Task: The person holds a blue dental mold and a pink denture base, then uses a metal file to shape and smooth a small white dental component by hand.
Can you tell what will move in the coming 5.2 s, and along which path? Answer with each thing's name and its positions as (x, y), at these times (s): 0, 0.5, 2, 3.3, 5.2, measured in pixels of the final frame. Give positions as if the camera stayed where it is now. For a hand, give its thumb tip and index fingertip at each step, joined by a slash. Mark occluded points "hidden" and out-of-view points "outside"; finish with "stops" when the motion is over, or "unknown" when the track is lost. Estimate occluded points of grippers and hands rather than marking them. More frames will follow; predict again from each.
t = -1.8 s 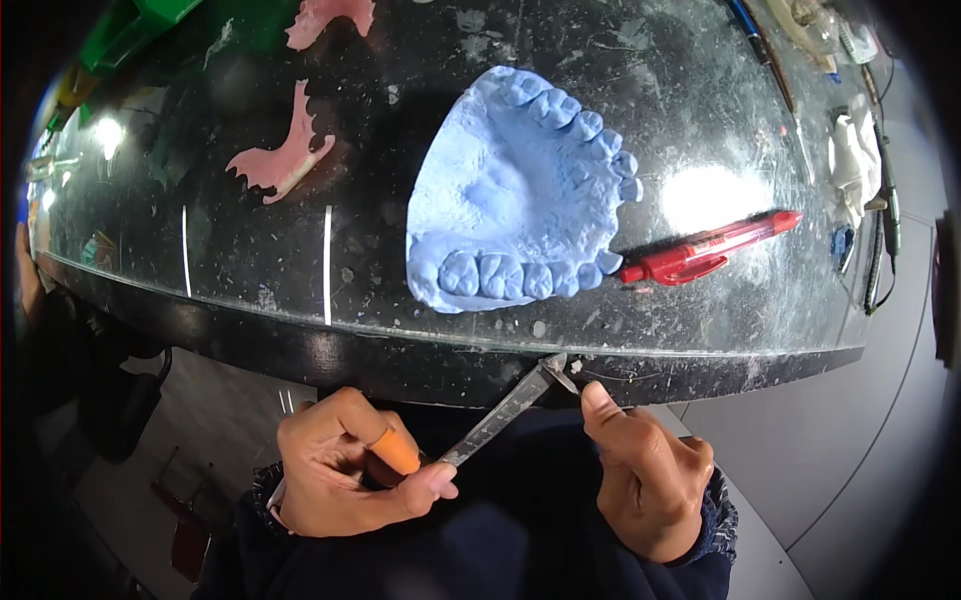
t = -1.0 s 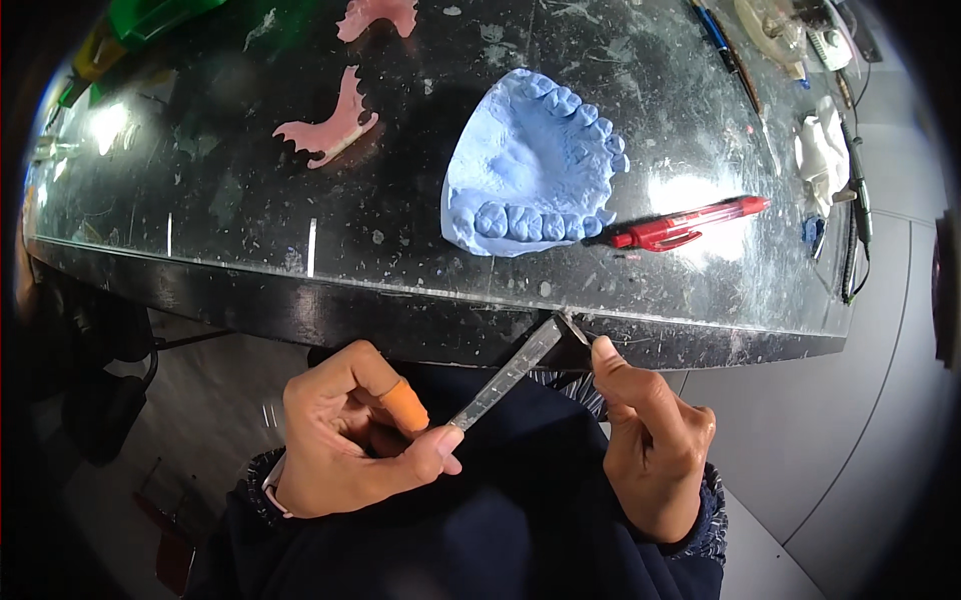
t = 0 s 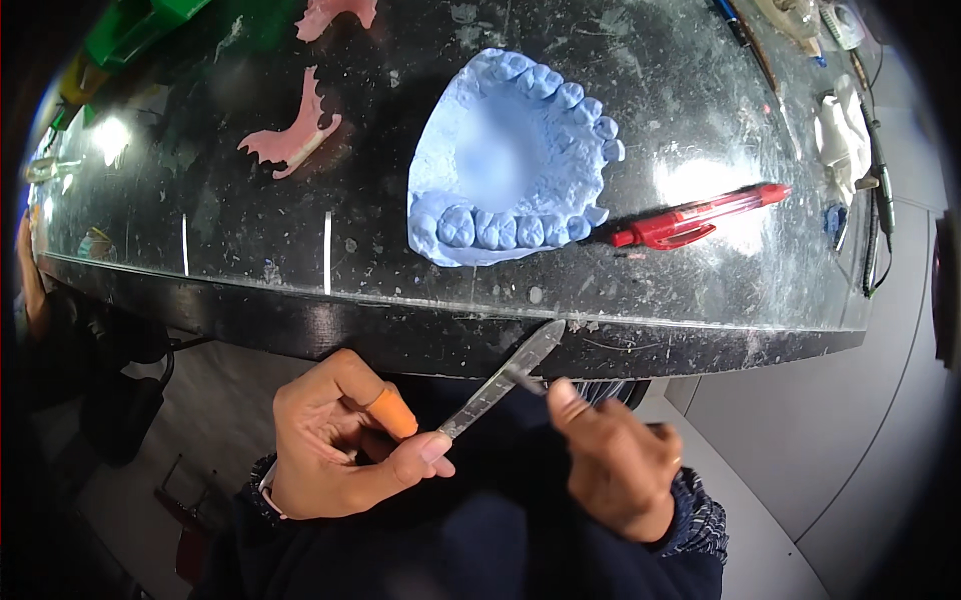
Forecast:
flat metal scalpel handle: (499, 384) (498, 385) (499, 389) (506, 387) (519, 400)
thin metal carving tool: (535, 385) (559, 378) (560, 373) (547, 403) (531, 423)
left hand: (439, 439)/(394, 416) (437, 445)/(391, 418) (436, 447)/(377, 401) (435, 447)/(383, 397) (437, 460)/(398, 425)
right hand: (574, 445)/(542, 391) (589, 432)/(573, 375) (588, 427)/(565, 399) (609, 432)/(574, 404) (548, 461)/(515, 443)

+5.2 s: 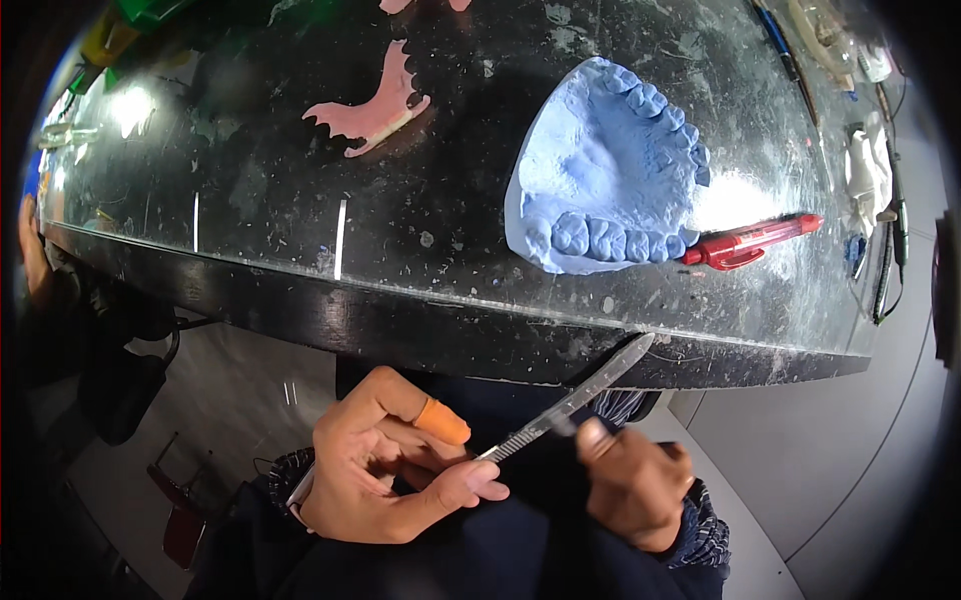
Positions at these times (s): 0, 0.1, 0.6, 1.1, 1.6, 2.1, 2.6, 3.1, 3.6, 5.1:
flat metal scalpel handle: (568, 405) (567, 404) (570, 402) (570, 400) (578, 401) (575, 402) (581, 405) (590, 399) stops
thin metal carving tool: (566, 427) (562, 432) (545, 440) (542, 440) (581, 423) (653, 365) (539, 461) (620, 415) (580, 407) (606, 391)
left hand: (481, 463)/(442, 427) (485, 466)/(445, 426) (484, 462)/(440, 412) (476, 445)/(429, 397) (485, 448)/(437, 400) (487, 459)/(445, 410) (490, 463)/(459, 456) (492, 475)/(465, 497) (490, 428)/(432, 403) (505, 447)/(442, 428)
right hand: (577, 465)/(552, 446) (594, 447)/(583, 422) (586, 461)/(562, 441) (584, 468)/(557, 434) (596, 449)/(591, 417) (628, 433)/(625, 388) (595, 486)/(564, 463) (663, 437)/(652, 409) (624, 445)/(614, 412) (648, 442)/(634, 394)

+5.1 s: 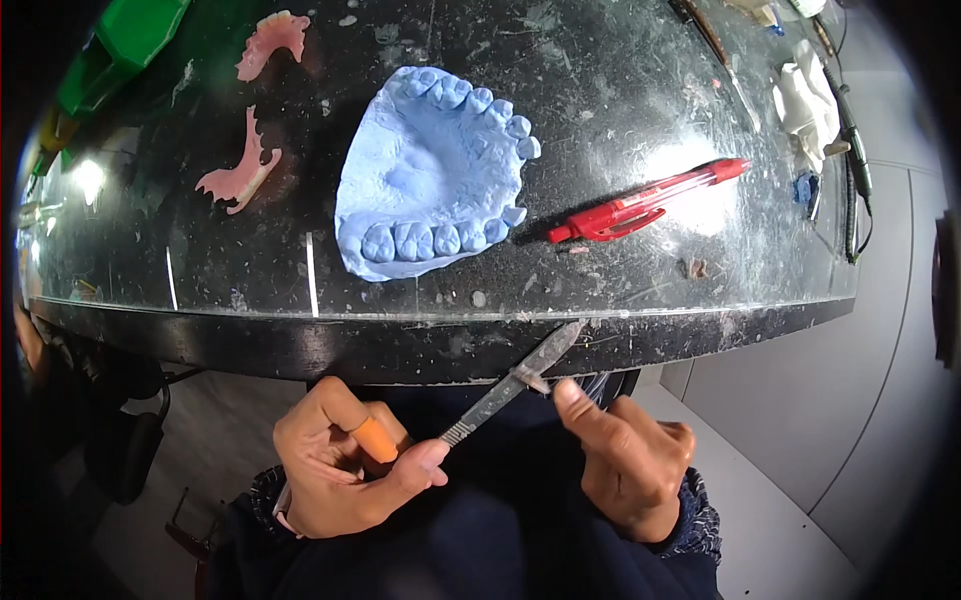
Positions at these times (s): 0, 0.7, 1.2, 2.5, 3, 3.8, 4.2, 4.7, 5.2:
flat metal scalpel handle: (509, 387) (505, 390) (508, 398) (515, 390) (524, 389) (538, 391) stops
thin metal carving tool: (538, 382) (548, 377) (595, 350) (510, 418) (489, 449) (488, 457) (531, 414) (571, 385) (500, 451)
left hand: (434, 449)/(371, 436) (432, 451)/(363, 437) (434, 459)/(370, 449) (437, 446)/(376, 432) (440, 446)/(385, 430) (444, 460)/(390, 422) (444, 455)/(382, 428) (447, 459)/(401, 435) (459, 466)/(403, 475)
right hand: (599, 428)/(559, 383) (599, 425)/(564, 376) (624, 401)/(604, 352) (587, 430)/(552, 404) (565, 469)/(512, 439) (558, 451)/(521, 441) (570, 437)/(556, 427) (610, 415)/(582, 381) (560, 456)/(538, 440)

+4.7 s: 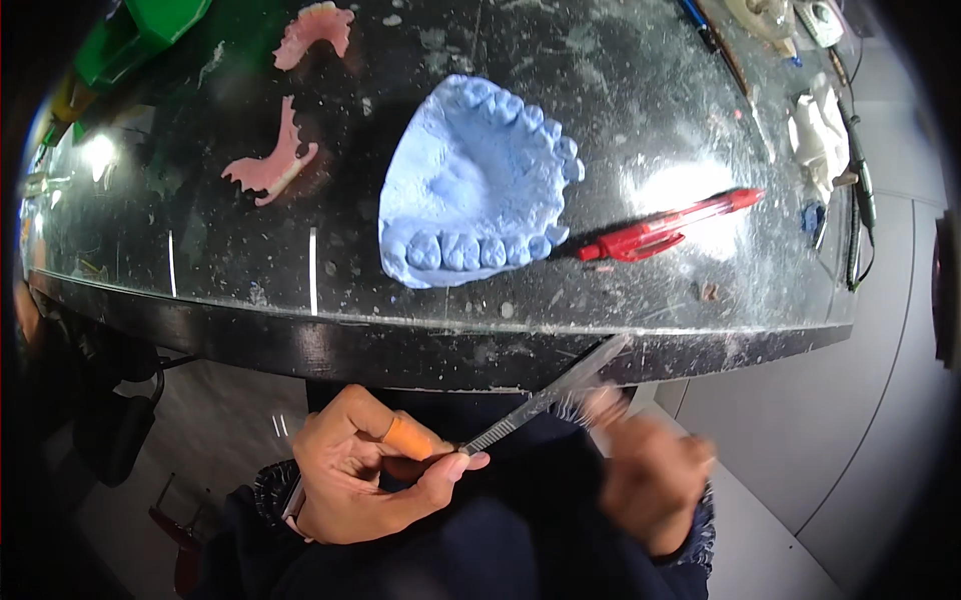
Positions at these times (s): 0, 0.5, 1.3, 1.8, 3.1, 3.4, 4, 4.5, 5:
flat metal scalpel handle: (544, 399) (544, 402) (562, 400) (559, 397) (518, 386) (497, 384) (519, 400) (515, 399) (506, 402)
thin metal carving tool: (577, 396) (504, 457) (531, 454) (539, 431) (769, 309) (755, 258) (523, 435) (554, 415) (623, 359)
left hand: (454, 464)/(410, 439) (466, 471)/(413, 478) (478, 484)/(440, 493) (481, 474)/(439, 479) (421, 438)/(352, 429) (384, 412)/(316, 400) (451, 480)/(368, 469) (461, 476)/(383, 473) (435, 465)/(367, 484)
right hand: (611, 426)/(588, 392) (563, 464)/(544, 448) (580, 461)/(592, 482) (592, 458)/(569, 411) (780, 329)/(785, 303) (758, 267)/(768, 294) (554, 446)/(564, 453) (598, 421)/(600, 416) (638, 391)/(645, 392)

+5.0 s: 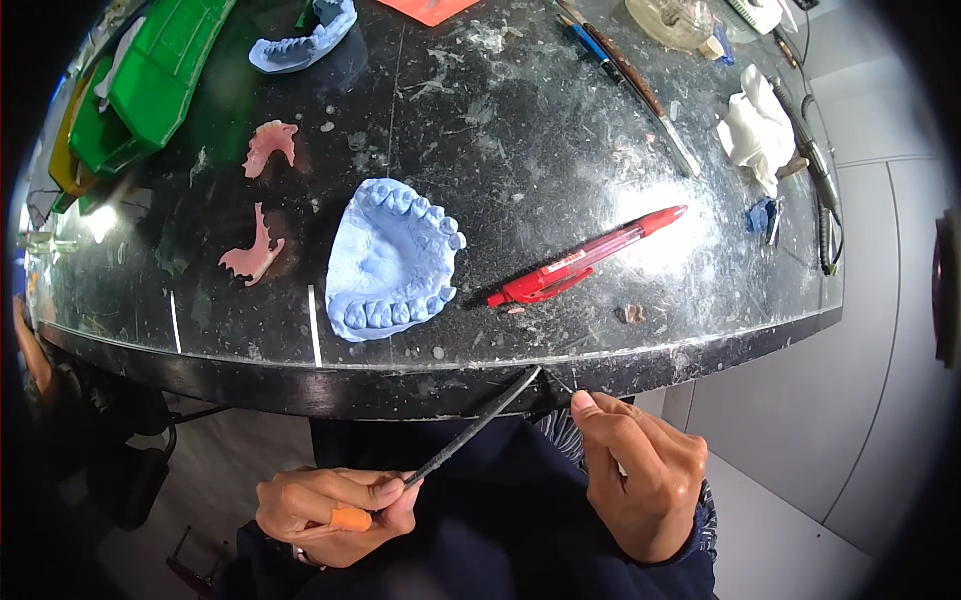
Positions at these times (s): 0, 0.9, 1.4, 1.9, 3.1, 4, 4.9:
flat metal scalpel handle: (473, 429) (468, 423) (461, 423) (456, 430) (440, 561) (454, 515) (394, 465)
thin metal carving tool: (563, 384) (546, 389) (543, 403) (679, 244) (700, 284) stops
left hand: (415, 485)/(355, 499) (396, 467)/(347, 459) (392, 465)/(341, 464) (389, 465)/(346, 451) (374, 560)/(370, 597) (392, 499)/(337, 575) (344, 471)/(195, 383)
right hand: (588, 412)/(590, 412) (570, 412)/(566, 391) (573, 427)/(561, 411) (703, 277)/(699, 261) (519, 584)/(483, 578) (490, 504)/(453, 510) (435, 462)/(428, 453)

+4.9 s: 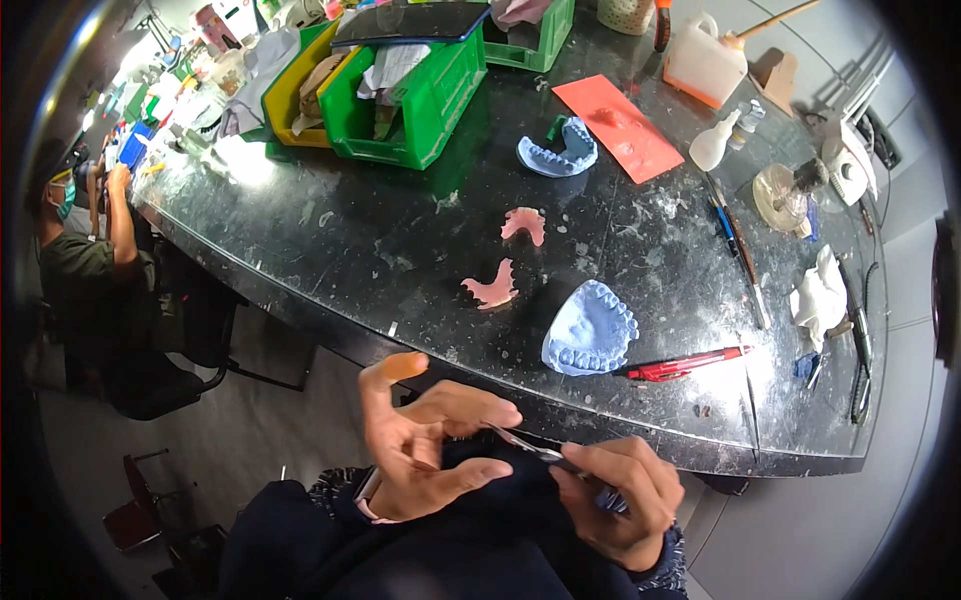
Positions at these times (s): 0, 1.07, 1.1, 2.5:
flat metal scalpel handle: (550, 456) (529, 464) (527, 466) (742, 451)
left hand: (500, 456)/(417, 353) (491, 476)/(434, 341) (492, 479)/(429, 342) (362, 295)/(330, 261)
right hand: (560, 470)/(577, 452) (516, 470)/(525, 476) (515, 474)/(525, 481) (739, 449)/(756, 443)

